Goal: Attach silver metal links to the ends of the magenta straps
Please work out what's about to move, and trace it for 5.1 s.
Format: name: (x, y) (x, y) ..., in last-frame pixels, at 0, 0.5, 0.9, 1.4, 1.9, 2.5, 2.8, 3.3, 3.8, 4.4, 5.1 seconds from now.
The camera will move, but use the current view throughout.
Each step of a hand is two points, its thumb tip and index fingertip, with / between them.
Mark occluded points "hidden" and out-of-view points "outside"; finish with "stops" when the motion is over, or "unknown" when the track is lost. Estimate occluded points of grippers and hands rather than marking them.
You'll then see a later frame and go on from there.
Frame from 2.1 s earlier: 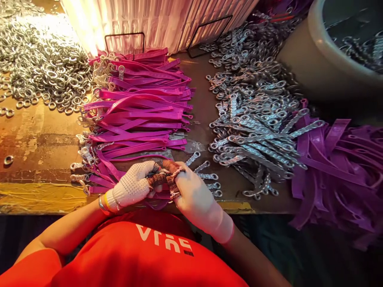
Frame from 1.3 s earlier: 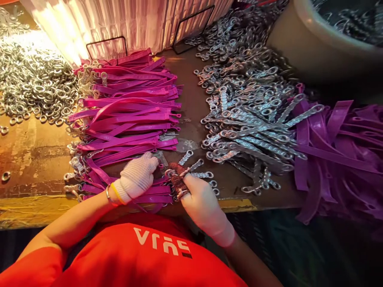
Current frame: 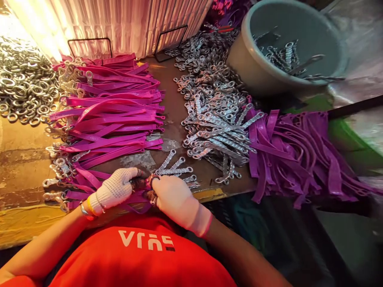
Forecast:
magenta strap: (105, 182) (105, 190) hidden hidden hidden hidden hidden hidden hidden hidden hidden
magenta strap: hidden hidden hidden hidden hidden hidden (112, 155) (110, 146) (105, 166) (105, 169) (123, 180)
textured silver link: (159, 185) (175, 183) hidden hidden hidden hidden hidden hidden hidden hidden hidden
textured silver link: hidden (210, 142) (152, 179) (157, 183) (153, 187) (152, 193) (153, 185) (164, 178) (152, 187) (153, 190) (174, 185)
handful of silver rings: (135, 183) (124, 191) (134, 188) (130, 194) (126, 200) (132, 195) (135, 192) (132, 189) (130, 186) (133, 192) hidden
left hand: (142, 181)/(147, 183) (139, 174)/(147, 170) (134, 187)/(143, 162) (135, 189)/(143, 173) (141, 180)/(138, 188) (148, 192)/(141, 198) (146, 172)/(143, 184) (139, 145)/(140, 141) (140, 179)/(134, 187) (139, 187)/(140, 189) unknown
right hand: (153, 189)/(155, 187) (215, 143)/(208, 146) (142, 184)/(131, 171) (147, 177)/(147, 170) (145, 183)/(145, 175) (159, 194)/(157, 198) (154, 189)/(152, 191) (164, 182)/(152, 169) (153, 192)/(149, 193) (155, 193)/(149, 184) (171, 187)/(172, 185)

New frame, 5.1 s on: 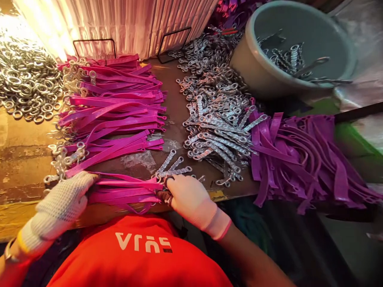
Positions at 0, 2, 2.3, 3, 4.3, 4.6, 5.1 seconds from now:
magenta strap: hidden (115, 140) (112, 136) (101, 186) (121, 179) (124, 184) (124, 184)
textured silver link: hidden (168, 178) (171, 174) (159, 191) (178, 179) (181, 178) (181, 178)
handful of silver rings: hidden hidden hidden hidden hidden (131, 176) (130, 188)
right hand: (171, 187)/(172, 185) (165, 180)/(156, 171) (167, 176)/(155, 165) (161, 196)/(156, 198) (180, 174)/(180, 174) (195, 127)/(191, 129) (202, 129)/(199, 130)

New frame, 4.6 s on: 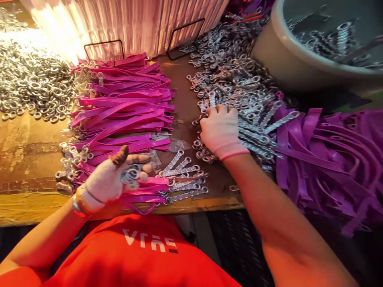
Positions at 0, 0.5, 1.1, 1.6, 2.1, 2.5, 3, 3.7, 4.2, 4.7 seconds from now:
magenta strap: hidden hidden hidden hidden (111, 158) (114, 153) (111, 155) (111, 156) (106, 168) (107, 177)
textured silver link: hidden (216, 125) (165, 183) (158, 186) (154, 189) (174, 169) (169, 165) (170, 169) (160, 177) (160, 180)
handful of silver rings: (132, 175) (131, 186) (122, 195) (124, 195) (128, 198) hidden hidden hidden (126, 179) hidden
left hand: (133, 152)/(146, 160) (146, 167)/(146, 167) (137, 172)/(136, 186) (140, 181)/(139, 189) (142, 174)/(139, 186) (141, 149)/(146, 147) (140, 151)/(148, 142) (141, 154)/(147, 148) (139, 165)/(136, 175) (132, 183)/(142, 178)
right hand: (206, 126)/(202, 128) (213, 128)/(210, 129) (162, 186)/(145, 168) (151, 188)/(140, 182) (152, 191)/(145, 186) (171, 174)/(161, 165) (163, 175)/(151, 165) (165, 175)/(154, 166) (160, 183)/(150, 179) (162, 185)/(156, 184)

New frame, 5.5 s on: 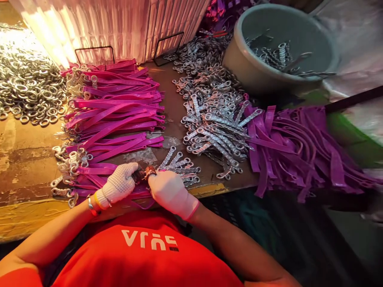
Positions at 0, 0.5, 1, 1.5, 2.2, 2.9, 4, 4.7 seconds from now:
magenta strap: (108, 171) (120, 174) (120, 174) (120, 174) (120, 174) (120, 174) hidden hidden
textured silver link: (157, 177) (176, 162) (176, 162) (176, 162) hidden hidden hidden hidden
textured silver link: hidden hidden (219, 138) (225, 132) (174, 166) (163, 175) (159, 182) (163, 179)
handful of silver rings: hidden (129, 174) (133, 184) (133, 190) (140, 188) (138, 174) (142, 180) hidden
left hand: (139, 174)/(140, 180) (139, 158)/(144, 161) (146, 165)/(144, 174) (150, 173)/(155, 183) (150, 180)/(145, 189) (140, 172)/(143, 172) (147, 170)/(147, 177) (152, 187)/(163, 176)
right hand: (155, 179)/(155, 184) (195, 155)/(196, 148) (217, 144)/(217, 140) (220, 139)/(219, 136) (180, 171)/(165, 160) (165, 175)/(163, 177) (164, 187)/(162, 187) (166, 178)/(163, 179)

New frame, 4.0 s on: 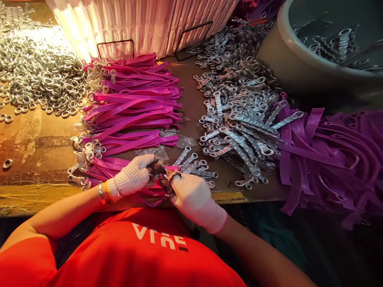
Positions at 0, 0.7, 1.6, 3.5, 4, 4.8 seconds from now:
magenta strap: hidden hidden hidden (132, 140) (124, 134) (120, 163)
textured silver link: (169, 179) (174, 180) (191, 204) (208, 174) (189, 154) (171, 171)
left hand: (158, 166)/(157, 173) (161, 184)/(174, 174) (174, 196)/(184, 191) (156, 158)/(165, 156) (151, 143)/(156, 142) (158, 173)/(157, 180)
right hand: (174, 186)/(171, 186) (176, 176)/(173, 178) (179, 196)/(174, 177) (195, 179)/(185, 171) (187, 161)/(172, 154) (175, 179)/(163, 171)

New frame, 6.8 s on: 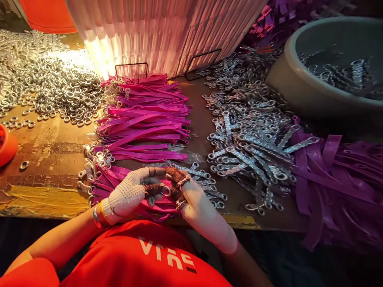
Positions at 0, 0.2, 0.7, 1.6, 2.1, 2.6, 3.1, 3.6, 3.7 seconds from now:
textured silver link: (181, 192) (174, 192) (184, 204) (185, 184) (187, 189) (177, 191) (180, 192) (194, 176) (194, 176)
handful of silver rings: (151, 199) (155, 199) (152, 205) (153, 188) hidden hidden hidden (154, 172) (154, 172)
left hand: (166, 188)/(169, 174) (168, 184)/(165, 172) (171, 186)/(171, 182) (165, 171)/(160, 183) (155, 189)/(166, 184) (157, 188)/(163, 189) (164, 189)/(171, 186) (157, 159)/(167, 161) (163, 168)/(165, 162)
right hand: (174, 191)/(162, 171) (172, 195)/(158, 186) (169, 203)/(171, 205) (181, 193)/(174, 192) (172, 192)/(171, 188) (173, 196)/(172, 194) (174, 197)/(177, 198) (224, 157)/(215, 155) (222, 157)/(211, 150)

